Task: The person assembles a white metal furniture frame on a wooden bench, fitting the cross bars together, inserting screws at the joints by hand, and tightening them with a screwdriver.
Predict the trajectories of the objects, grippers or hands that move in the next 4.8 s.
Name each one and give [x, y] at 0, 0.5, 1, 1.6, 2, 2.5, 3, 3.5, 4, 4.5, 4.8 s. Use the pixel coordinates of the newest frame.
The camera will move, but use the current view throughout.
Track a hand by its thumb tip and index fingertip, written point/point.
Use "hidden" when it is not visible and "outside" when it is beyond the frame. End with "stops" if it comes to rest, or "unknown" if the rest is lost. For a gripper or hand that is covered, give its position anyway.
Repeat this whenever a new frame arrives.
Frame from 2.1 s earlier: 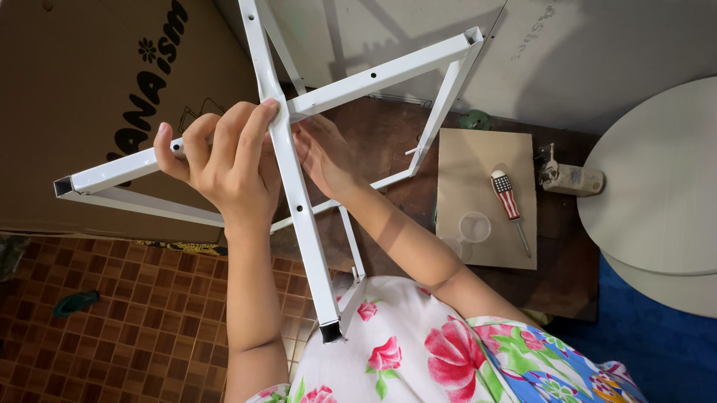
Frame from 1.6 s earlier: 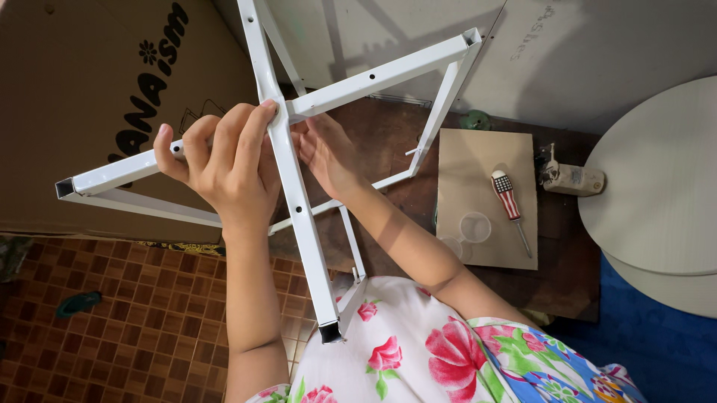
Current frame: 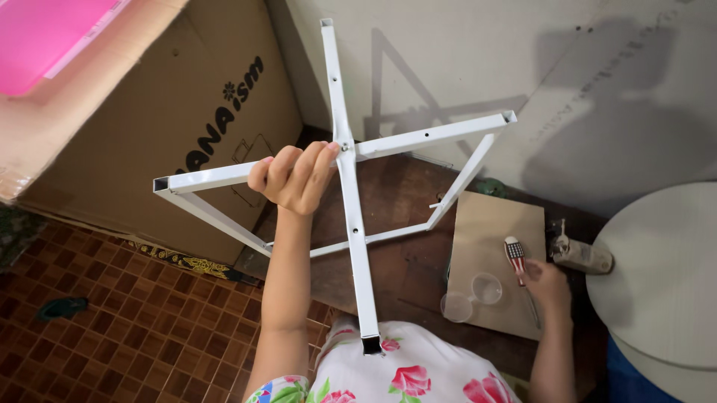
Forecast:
American flag pattern screwdriver: [519, 266] [548, 246] [527, 101] [396, 42] outside outside outside outside [20, 13] [129, 25] [147, 30]
left hand: [327, 138]/[331, 141] [329, 140]/[328, 143] [331, 146]/[329, 149] [326, 149]/[326, 151] [327, 149]/[328, 151] [327, 147]/[328, 150] [327, 147]/[327, 148] [335, 164]/[325, 188] [342, 148]/[334, 137] [347, 150]/[339, 139] [348, 150]/[340, 142]
right hand: [515, 268]/[529, 256] [541, 252]/[551, 246] [542, 116]/[654, 72] [427, 56]/outside [374, 38]/outside outside outside outside outside outside outside

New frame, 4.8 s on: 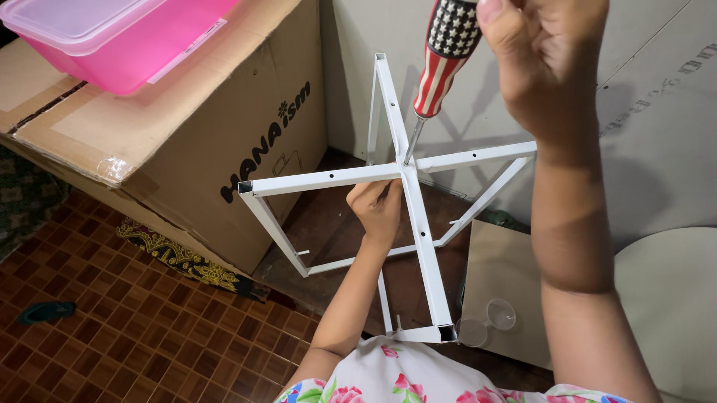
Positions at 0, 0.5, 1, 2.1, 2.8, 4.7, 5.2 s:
left hand: [402, 174]/[398, 166] [403, 174]/[397, 166] [402, 175]/[397, 166] [402, 182]/[405, 182] [400, 173]/[405, 172] [399, 168]/[403, 160] [399, 167]/[403, 161]
right hand: [487, 6]/[485, 28] [476, 22]/[499, 39] [486, 7]/[494, 38] [486, 27]/[486, 35] [485, 17]/[496, 35] unknown

